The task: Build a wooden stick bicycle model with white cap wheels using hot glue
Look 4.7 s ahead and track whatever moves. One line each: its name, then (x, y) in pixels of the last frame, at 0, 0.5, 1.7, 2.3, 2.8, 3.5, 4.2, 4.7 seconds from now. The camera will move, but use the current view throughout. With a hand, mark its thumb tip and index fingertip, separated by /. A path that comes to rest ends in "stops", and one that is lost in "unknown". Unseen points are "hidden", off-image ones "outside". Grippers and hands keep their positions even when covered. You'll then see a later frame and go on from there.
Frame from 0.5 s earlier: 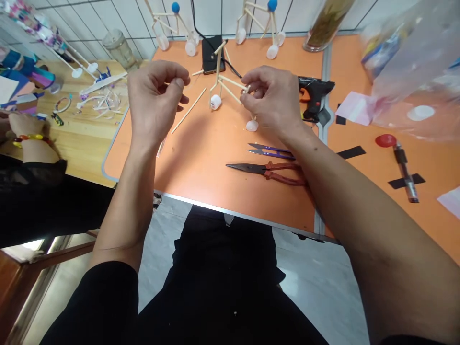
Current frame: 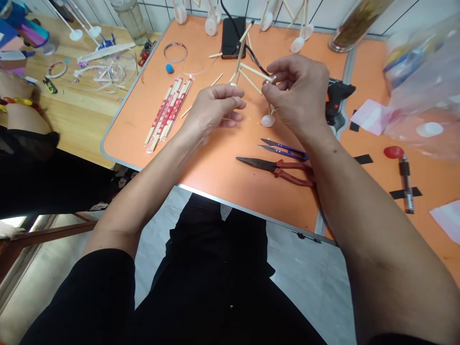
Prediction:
wooden stick bicycle model with white cap wheels: (253, 77) (254, 75) (253, 77) (254, 80) (246, 90) (239, 104) (241, 110) (242, 108)
left hand: (240, 101)/(243, 96) (267, 95)/(257, 76) (267, 100)/(260, 73) (265, 92)/(260, 78) (258, 75)/(254, 85) (241, 106)/(247, 104) (238, 114)/(246, 108) (240, 108)/(243, 105)
right hand: (264, 87)/(262, 75) (260, 87)/(260, 76) (270, 95)/(262, 81) (270, 98)/(258, 99) (272, 97)/(257, 100) (267, 110)/(255, 112) (281, 109)/(281, 98) (269, 113)/(274, 98)

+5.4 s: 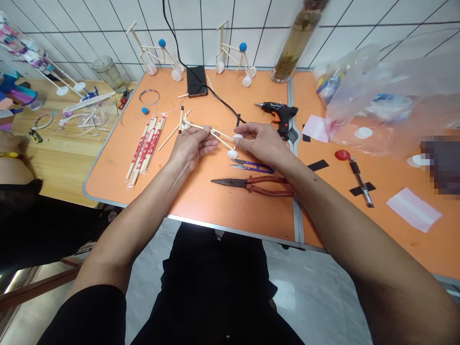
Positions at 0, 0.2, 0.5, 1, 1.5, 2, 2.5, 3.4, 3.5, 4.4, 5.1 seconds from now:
wooden stick bicycle model with white cap wheels: (208, 131) (209, 130) (210, 129) (208, 125) (208, 124) (207, 123) (205, 122) (204, 123) stops
left hand: (212, 125)/(212, 125) (214, 126)/(214, 124) (215, 126)/(215, 123) (220, 120)/(212, 128) (222, 116)/(212, 129) (220, 116)/(211, 127) (217, 116)/(209, 127) (217, 112)/(211, 127) (216, 111)/(211, 127) (215, 120)/(212, 130) (193, 176)/(193, 173)
right hand: (235, 141)/(233, 134) (237, 137)/(234, 128) (223, 142)/(218, 130) (220, 138)/(223, 141) (216, 134)/(224, 140) (211, 133)/(222, 139) (207, 133)/(218, 137) (207, 130)/(223, 139) (207, 130)/(219, 139) (206, 125)/(210, 131) (210, 125)/(212, 131)

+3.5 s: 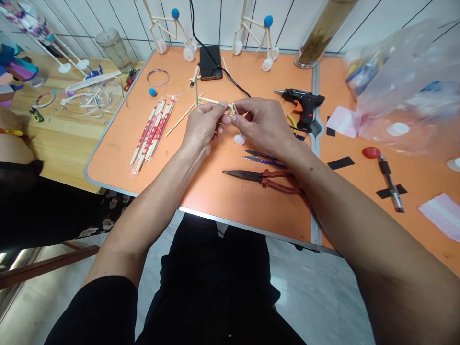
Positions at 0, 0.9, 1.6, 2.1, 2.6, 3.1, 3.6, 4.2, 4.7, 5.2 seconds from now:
left hand: (234, 92)/(227, 111) (231, 103)/(227, 114) (205, 164)/(204, 160) (222, 130)/(224, 123) (232, 133)/(223, 106) (232, 136)/(229, 103) (230, 140)/(231, 100) (226, 137)/(228, 102) (226, 136)/(227, 105) (226, 137)/(228, 106)
right hand: (222, 113)/(234, 126) (222, 107)/(224, 116) (226, 108)/(226, 116) (226, 108)/(225, 117) (226, 107)/(225, 117) (226, 108)/(223, 116) (227, 113)/(223, 115) (228, 116)/(227, 120) (233, 119)/(229, 123) (229, 117)/(228, 122)

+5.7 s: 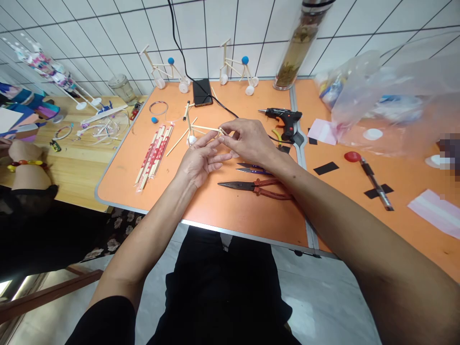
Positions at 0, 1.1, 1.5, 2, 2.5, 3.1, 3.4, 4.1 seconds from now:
left hand: (218, 154)/(218, 128) (219, 152)/(218, 128) (219, 152)/(217, 128) (219, 153)/(216, 126) (219, 152)/(216, 128) (218, 151)/(216, 129) (219, 149)/(216, 129) (219, 138)/(216, 134)
right hand: (221, 137)/(218, 138) (219, 137)/(218, 140) (219, 136)/(218, 140) (219, 133)/(216, 138) (219, 133)/(215, 139) (222, 127)/(217, 130) (223, 130)/(215, 131) (224, 132)/(214, 135)

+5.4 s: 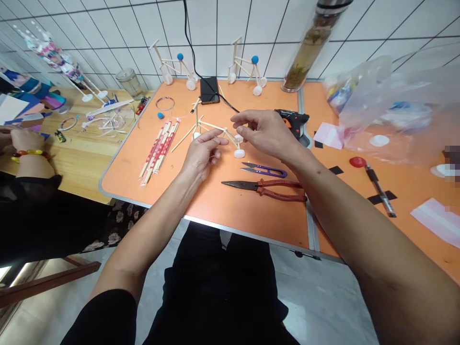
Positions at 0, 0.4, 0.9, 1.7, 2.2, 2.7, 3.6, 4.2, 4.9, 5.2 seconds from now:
left hand: (222, 140)/(223, 132) (222, 141)/(222, 133) (222, 141)/(222, 132) (221, 142)/(223, 132) (192, 141)/(187, 132) (193, 114)/(191, 104) (195, 124)/(195, 115) (223, 143)/(219, 130) (218, 130)/(218, 127) (217, 128)/(217, 124)
right hand: (237, 129)/(229, 125) (235, 129)/(228, 126) (236, 135)/(226, 129) (220, 133)/(217, 133) (219, 130)/(218, 133) (229, 132)/(220, 131) (228, 126)/(219, 123) (218, 127)/(216, 124) stops

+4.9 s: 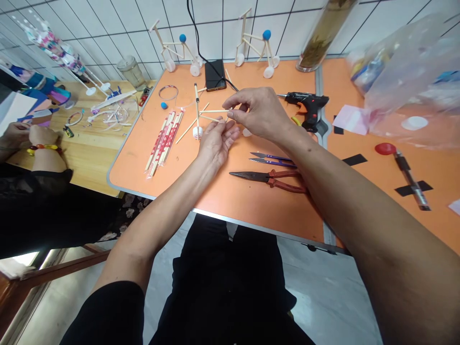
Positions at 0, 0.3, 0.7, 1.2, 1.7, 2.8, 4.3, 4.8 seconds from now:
right hand: (226, 117)/(222, 114) (227, 117)/(223, 113) (244, 90)/(238, 92) (256, 76)/(254, 73) (248, 111)/(246, 109) (242, 128)/(239, 123) (240, 123)/(238, 129) (240, 125)/(238, 130)

